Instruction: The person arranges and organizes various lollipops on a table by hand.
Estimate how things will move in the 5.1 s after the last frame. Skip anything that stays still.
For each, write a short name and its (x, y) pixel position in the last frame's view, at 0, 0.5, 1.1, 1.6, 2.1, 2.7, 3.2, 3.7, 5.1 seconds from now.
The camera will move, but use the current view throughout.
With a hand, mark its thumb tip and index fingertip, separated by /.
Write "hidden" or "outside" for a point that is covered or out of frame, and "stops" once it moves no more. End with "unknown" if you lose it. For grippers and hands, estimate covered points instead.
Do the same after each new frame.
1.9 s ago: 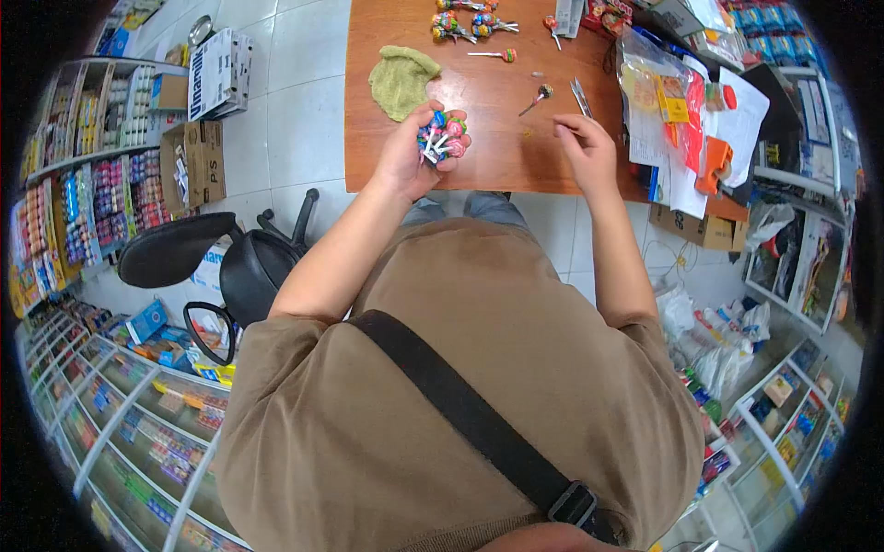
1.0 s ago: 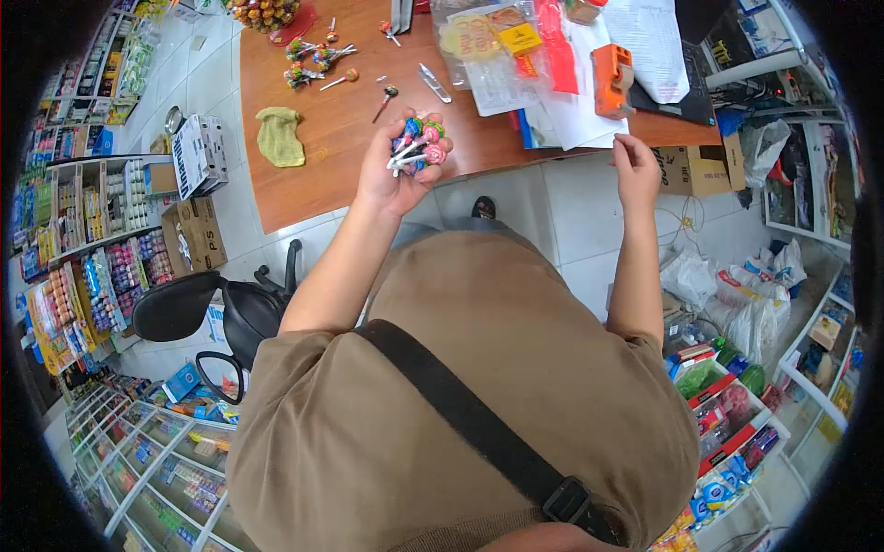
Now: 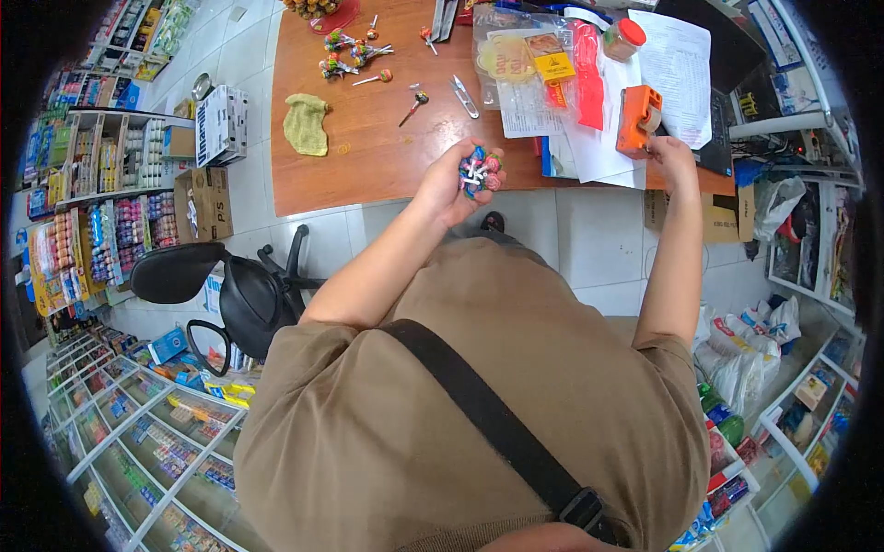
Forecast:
large bunch of pink and blue lollipops: (479, 171) (477, 164) (482, 156) (491, 158) (517, 157) (520, 157) (558, 172) hidden (602, 84)
left hand: (474, 146)/(485, 146) (470, 138)/(477, 136) (475, 130)/(486, 130) (486, 133)/(498, 133) (513, 129)/(532, 139) (516, 128)/(524, 132) (564, 144)/(573, 147) (659, 97)/(656, 91) (607, 53)/(619, 58)
right hand: (650, 135)/(648, 141) (656, 139)/(650, 144) (655, 150)/(647, 150) (643, 172)/(639, 177) (627, 166)/(627, 168) (633, 167)/(631, 170) (660, 169)/(656, 167) (663, 166)/(659, 168) (662, 177)/(676, 164)

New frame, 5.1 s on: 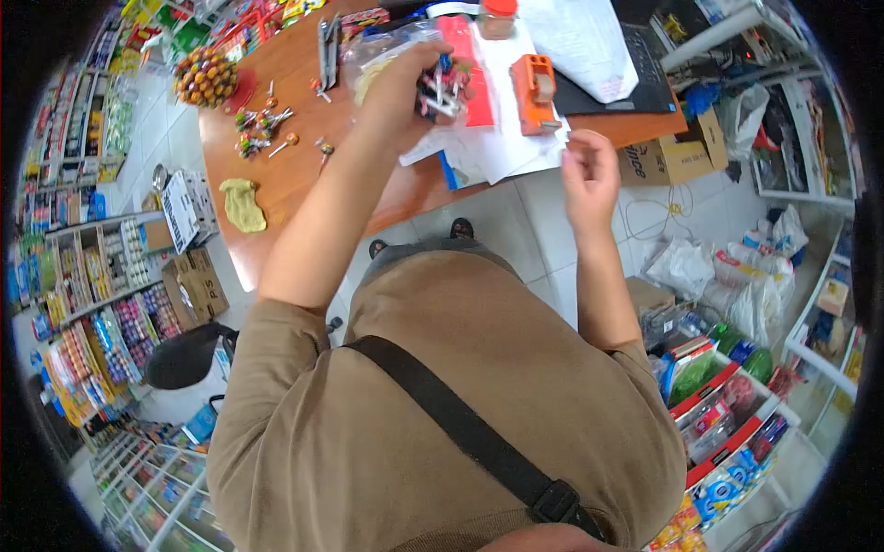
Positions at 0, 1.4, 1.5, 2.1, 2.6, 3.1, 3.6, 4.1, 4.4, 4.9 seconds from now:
metal thread snips: (366, 135) (366, 135) (366, 135) (372, 144) (217, 205) (213, 217) (215, 216) (208, 217) stops
small bunch of mixed lollipops: hidden (289, 172) (290, 172) (209, 213) (200, 214) (195, 222) (200, 220) (197, 219) stops
left hand: (435, 55)/(453, 52) (288, 177)/(285, 164) (293, 177)/(293, 169) (201, 206)/(211, 195) (189, 216)/(197, 192) (193, 227)/(192, 199) (201, 226)/(199, 205) (197, 224)/(197, 202) (192, 229)/(195, 205) (189, 227)/(190, 204)
right hand: (558, 156)/(571, 135) (310, 150)/(307, 154) (311, 151)/(307, 155) (360, 155)/(367, 148) (200, 209)/(204, 225) (199, 217)/(203, 238) (203, 216)/(203, 235) (195, 214)/(193, 236) (193, 220)/(193, 240) (191, 221)/(193, 239)

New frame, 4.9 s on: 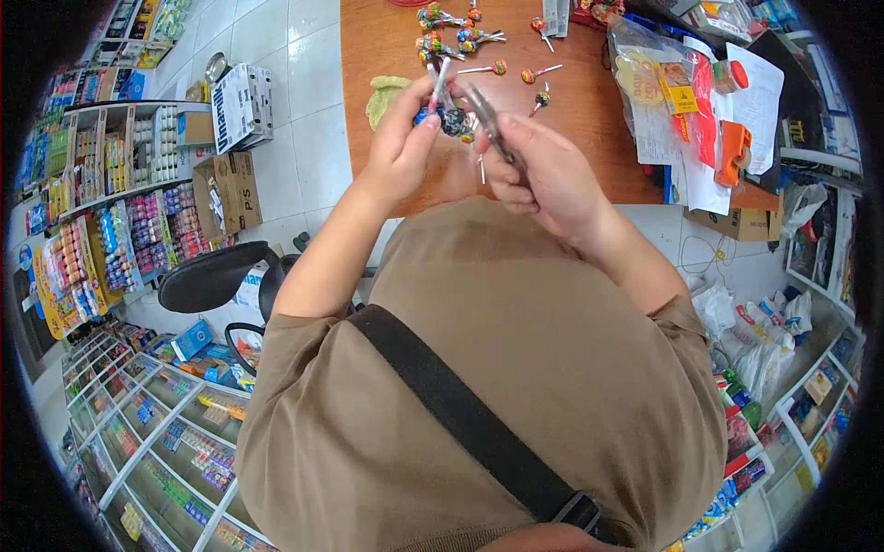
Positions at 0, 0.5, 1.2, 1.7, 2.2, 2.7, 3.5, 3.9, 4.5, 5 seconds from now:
metal thread snips: (495, 128) (497, 112) (549, 86) (513, 110) (547, 85) (512, 90) (581, 97) (556, 101) (561, 113) (460, 65)
small bunch of mixed lollipops: (442, 117) (450, 109) (459, 114) (478, 111) hidden hidden hidden hidden hidden hidden
blue rainbow lollipop: hidden hidden hidden hidden (386, 102) (447, 102) (399, 99) (382, 99) (357, 169) (415, 118)
blue-green lollipop: hidden hidden hidden hidden (538, 102) (515, 114) (584, 122) (552, 125) (561, 136) (517, 120)
dark-wrapped lollipop: (453, 121) (471, 113) (533, 101) (539, 117) (544, 131) stops
left hand: (433, 117)/(446, 84) (451, 99)/(454, 102) (436, 89)/(456, 99) (464, 95)/(477, 101) (379, 77)/(391, 86) (478, 95)/(478, 104) (317, 86)/(321, 86) (400, 93)/(400, 96) (361, 171)/(358, 165) (446, 104)/(448, 107)
right hand: (509, 118)/(489, 144) (464, 131)/(485, 103) (542, 103)/(537, 94) (495, 122)/(504, 103) (536, 104)/(540, 101) (505, 120)/(512, 109) (572, 124)/(576, 113) (551, 126)/(557, 128) (560, 136)/(565, 139) (511, 130)/(521, 113)

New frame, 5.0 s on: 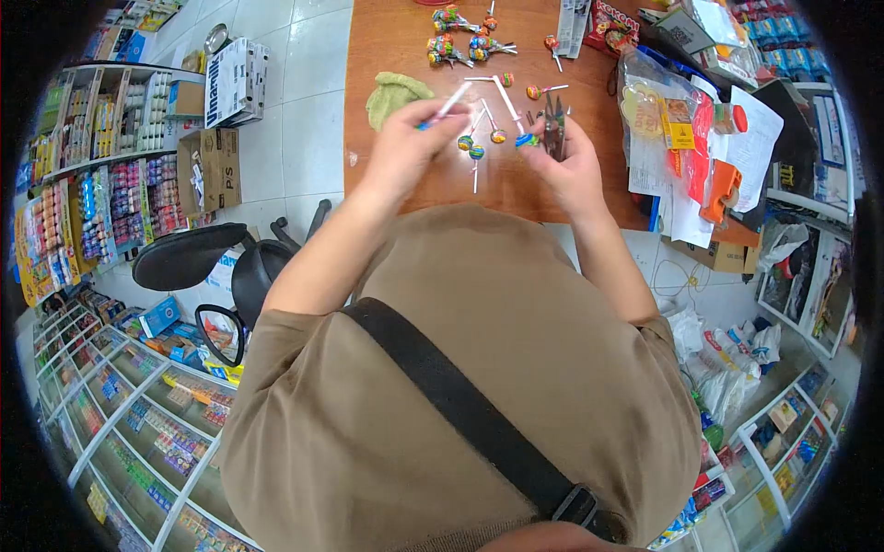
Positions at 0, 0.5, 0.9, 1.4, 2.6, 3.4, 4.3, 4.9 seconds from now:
metal thread snips: (554, 128) (572, 138) (579, 141) (588, 146) stops
small bunch of mixed lollipops: hidden hidden hidden hidden (481, 134) (486, 136) (454, 140) (445, 139)
blue rainbow lollipop: (425, 124) (448, 129) (441, 152) (434, 142) (481, 128) (489, 130) (461, 131) (444, 133)
blue-green lollipop: (526, 141) (564, 131) (560, 146) stops
dark-wrapped lollipop: (542, 149) (542, 149) (542, 149) (542, 149) (481, 149) (481, 146) (459, 149) (445, 150)
left hand: (460, 116)/(460, 118) (446, 103)/(460, 104) (443, 136)/(452, 131) (436, 135)/(445, 130) (475, 145)/(483, 159) (455, 110)/(475, 132) (438, 105)/(454, 121) (434, 111)/(452, 123)
right hand: (520, 151)/(531, 135) (555, 137)/(566, 135) (576, 147)/(587, 140) (566, 147)/(572, 132) (498, 136)/(490, 107) (503, 146)/(486, 120) (458, 159)/(451, 128) (468, 141)/(475, 130)

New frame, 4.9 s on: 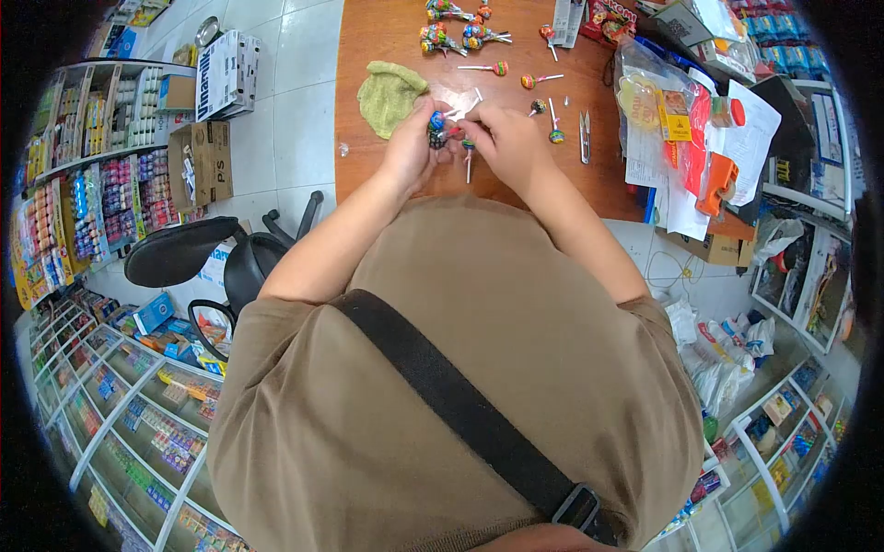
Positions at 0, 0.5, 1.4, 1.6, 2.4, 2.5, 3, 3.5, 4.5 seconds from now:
small bunch of mixed lollipops: (438, 128) (443, 124) (416, 125) (416, 128) (412, 124) (418, 125) (412, 123) (423, 131) (425, 134)
blue rainbow lollipop: (437, 121) (428, 122) (413, 124) (414, 123) (410, 119) (418, 120) (412, 117) (421, 124) (422, 127)
dark-wrapped lollipop: (438, 139) hidden hidden hidden (412, 132) (417, 135) (413, 131) (418, 136) (428, 146)
left hand: (427, 100)/(445, 112) (434, 98)/(441, 112) (410, 97)/(417, 113) (411, 100)/(418, 115) (405, 95)/(416, 111) (411, 94)/(422, 112) (405, 95)/(418, 109) (416, 100)/(428, 116) (419, 105)/(431, 119)
right hand: (461, 129)/(469, 119) (462, 127)/(474, 118) (483, 146)/(477, 139) (478, 155)/(469, 150) (481, 133)/(474, 126) (467, 130)/(462, 124) (464, 135)/(463, 120) (451, 140)/(439, 124) (446, 141)/(442, 127)

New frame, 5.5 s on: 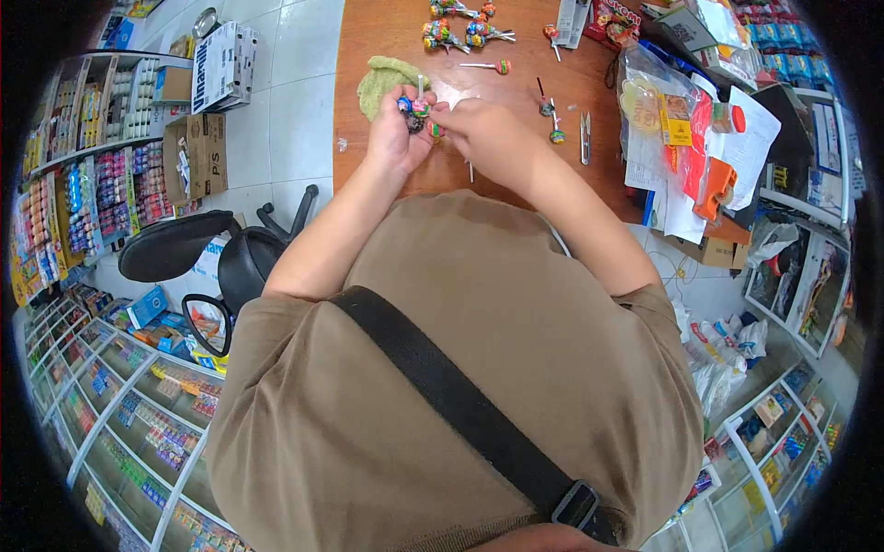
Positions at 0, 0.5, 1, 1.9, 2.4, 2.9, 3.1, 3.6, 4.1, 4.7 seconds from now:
small bunch of mixed lollipops: (416, 113) (416, 113) (419, 112) (423, 130) (424, 122) (422, 118) (428, 119) (419, 117) (420, 122) (422, 129)
blue rainbow lollipop: (405, 105) (409, 106) (414, 105) (417, 118) (419, 114) (411, 110) (418, 113) (411, 109) (408, 110) (409, 119)
blue-green lollipop: (557, 135) (557, 135) (557, 135) (557, 135) (557, 135) (565, 127) (551, 103) (441, 142) (430, 144) (430, 155)
dark-wrapped lollipop: (414, 123) (419, 128) (420, 134) (422, 145) (424, 138) (420, 132) (424, 136) (420, 134) (420, 134) hidden
left hand: (400, 86)/(413, 100) (406, 90)/(415, 101) (408, 88)/(417, 101) (412, 93)/(430, 107) (421, 97)/(434, 106) (413, 93)/(425, 99) (417, 95)/(433, 103) (407, 94)/(424, 97) (398, 96)/(427, 97) (407, 102)/(431, 105)
right hand: (448, 132)/(440, 117) (430, 125)/(433, 98) (427, 126)/(424, 105) (442, 139)/(433, 129) (445, 130)/(441, 106) (558, 129)/(566, 112) (545, 108)/(548, 85) (454, 143)/(447, 129) (439, 141)/(444, 129) (431, 141)/(447, 119)

